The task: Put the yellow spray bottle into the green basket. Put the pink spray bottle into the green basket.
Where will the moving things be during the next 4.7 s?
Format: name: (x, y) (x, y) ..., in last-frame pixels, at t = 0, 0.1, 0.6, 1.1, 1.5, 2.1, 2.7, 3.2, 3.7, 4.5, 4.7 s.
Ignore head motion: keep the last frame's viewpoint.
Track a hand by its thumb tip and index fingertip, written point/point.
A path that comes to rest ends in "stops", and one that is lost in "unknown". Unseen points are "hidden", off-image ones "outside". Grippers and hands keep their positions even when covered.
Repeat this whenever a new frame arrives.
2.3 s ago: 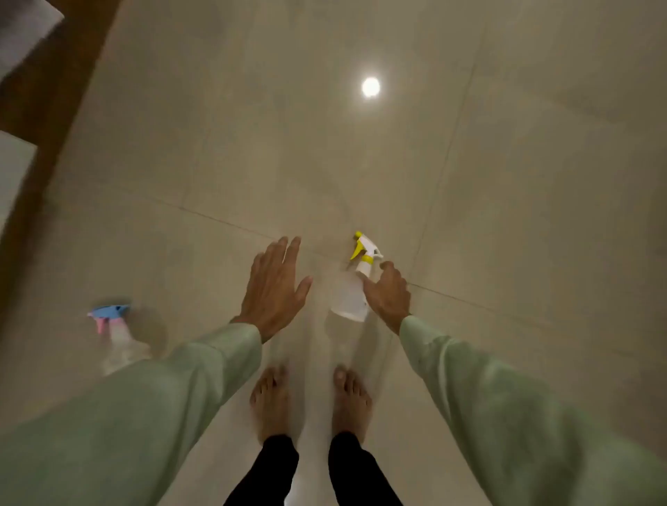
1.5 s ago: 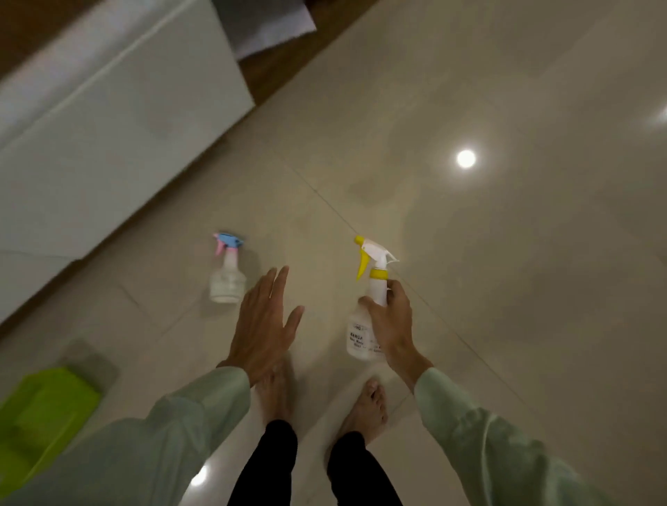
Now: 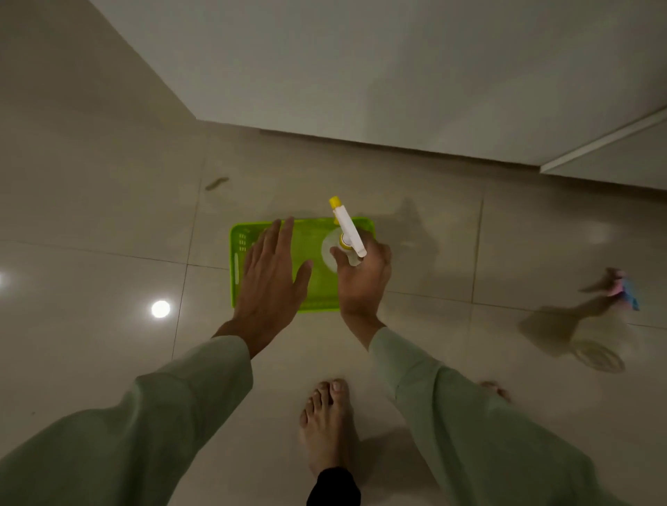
spray bottle with pink and blue trigger: (608, 326) (608, 326) (608, 326) (608, 326) (608, 326) (641, 317) (520, 330) (249, 257) (258, 248) stops
left hand: (308, 261)/(287, 219) (303, 262)/(286, 219) (317, 275)/(303, 220) (598, 316)/(600, 250) (655, 318)/(651, 272) (591, 310)/(580, 260) (325, 370)/(279, 289) (168, 281)/(131, 218) (196, 239)/(175, 199) outside unknown
right hand: (331, 253)/(347, 239) (331, 255)/(344, 242) (353, 283)/(385, 250) outside (633, 316)/(650, 323) (625, 313)/(645, 301) (495, 333)/(527, 286) (245, 262)/(255, 242) (250, 257)/(259, 249) outside unknown

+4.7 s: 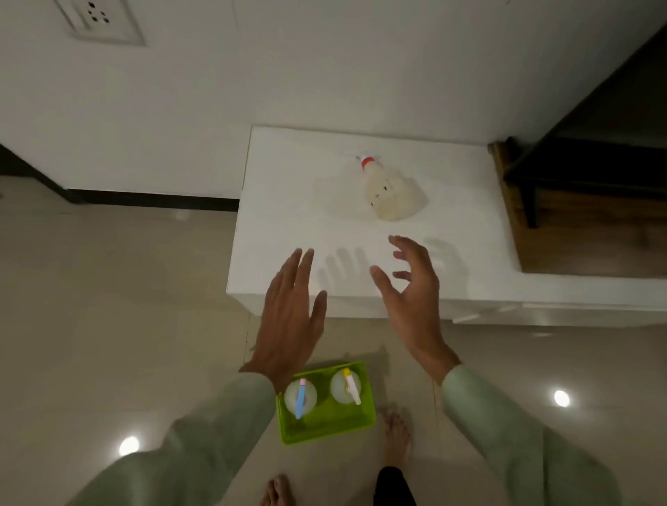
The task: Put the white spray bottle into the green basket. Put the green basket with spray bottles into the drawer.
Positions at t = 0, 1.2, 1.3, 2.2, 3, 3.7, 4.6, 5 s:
white spray bottle with red collar: (379, 187) (380, 227) (379, 258) (328, 413) stops
left hand: (322, 289)/(309, 250) (328, 246)/(312, 212) (319, 275)/(304, 239) (293, 425)/(282, 397) (303, 396)/(289, 405) (302, 392)/(289, 402) (308, 394)/(291, 404) (313, 420)/(289, 425)
right hand: (376, 268)/(391, 239) (372, 211)/(375, 208) (372, 246)/(374, 238) (319, 418)/(328, 406) (358, 421)/(366, 400) (344, 389)/(352, 382) (346, 393)/(357, 380) (346, 434)/(350, 413)

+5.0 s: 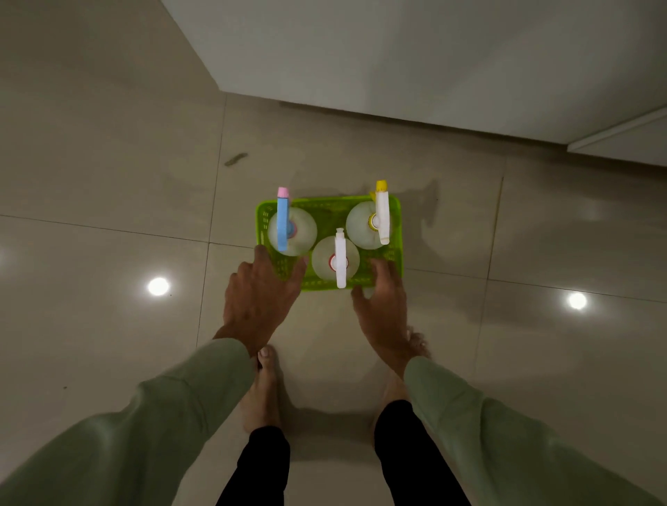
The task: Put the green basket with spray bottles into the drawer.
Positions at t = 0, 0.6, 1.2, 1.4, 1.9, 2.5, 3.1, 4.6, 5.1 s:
green plastic basket: (330, 242) (330, 242) (330, 242) (331, 244) (354, 234) outside outside outside outside
white cabinet drawer: (406, 57) (406, 57) (406, 57) (406, 57) (406, 57) (406, 57) hidden (429, 114) (496, 54)
left hand: (306, 261)/(269, 264) (293, 273)/(267, 276) (281, 262)/(248, 228) (271, 263)/(262, 236) (251, 252)/(255, 224) unknown
right hand: (356, 290)/(367, 263) (329, 271)/(351, 246) (389, 263)/(413, 241) (392, 264)/(391, 242) (451, 271)/(436, 240) outside outside (472, 134)/(417, 138) (503, 112)/(491, 81)

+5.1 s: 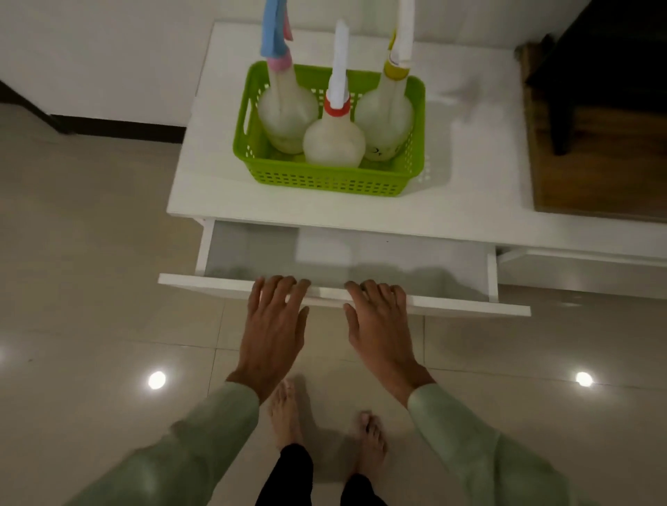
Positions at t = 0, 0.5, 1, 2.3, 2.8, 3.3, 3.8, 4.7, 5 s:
green plastic basket: (329, 134) (329, 134) (329, 134) (342, 146) (359, 293) (348, 308) (344, 314) (360, 308) (360, 308)
white cabinet drawer: (345, 280) (341, 317) (340, 333) (340, 333) (340, 333) (340, 333) (340, 333) (341, 329) (342, 317)
left hand: (304, 308)/(304, 283) (289, 373)/(294, 355) (305, 366)/(305, 335) (240, 152)/(250, 132) (258, 300)/(268, 271) (281, 314)/(283, 289) (287, 321)/(287, 299) (312, 399)/(319, 374) (303, 378)/(316, 357)
right hand: (349, 303)/(348, 286) (358, 382)/(344, 357) (341, 376)/(347, 341) (434, 173)/(438, 120) (456, 312)/(457, 262) (414, 320)/(413, 293) (401, 323)/(404, 303) (376, 401)/(373, 379) (391, 380)/(381, 364)

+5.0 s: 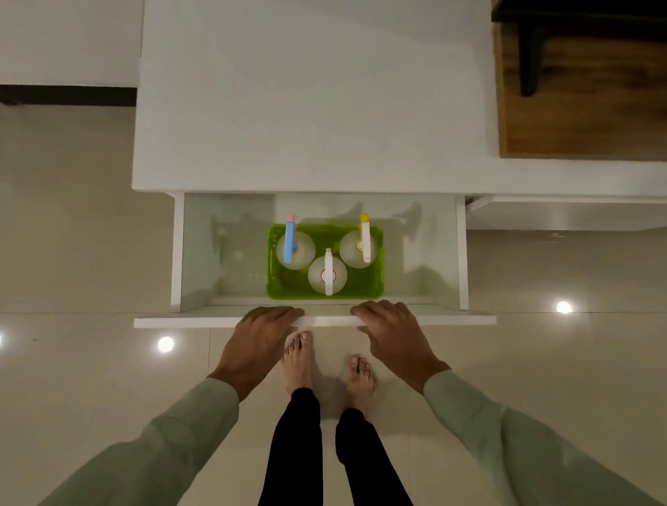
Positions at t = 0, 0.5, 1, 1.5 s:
white cabinet drawer: (318, 276) (317, 233) (315, 201) (321, 196)
left hand: (288, 333)/(298, 314) (295, 244)/(290, 187) (289, 201)/(287, 175) (277, 150)/(275, 96)
right hand: (369, 328)/(359, 314) (366, 246)/(359, 185) (378, 201)/(366, 176) (386, 158)/(386, 109)

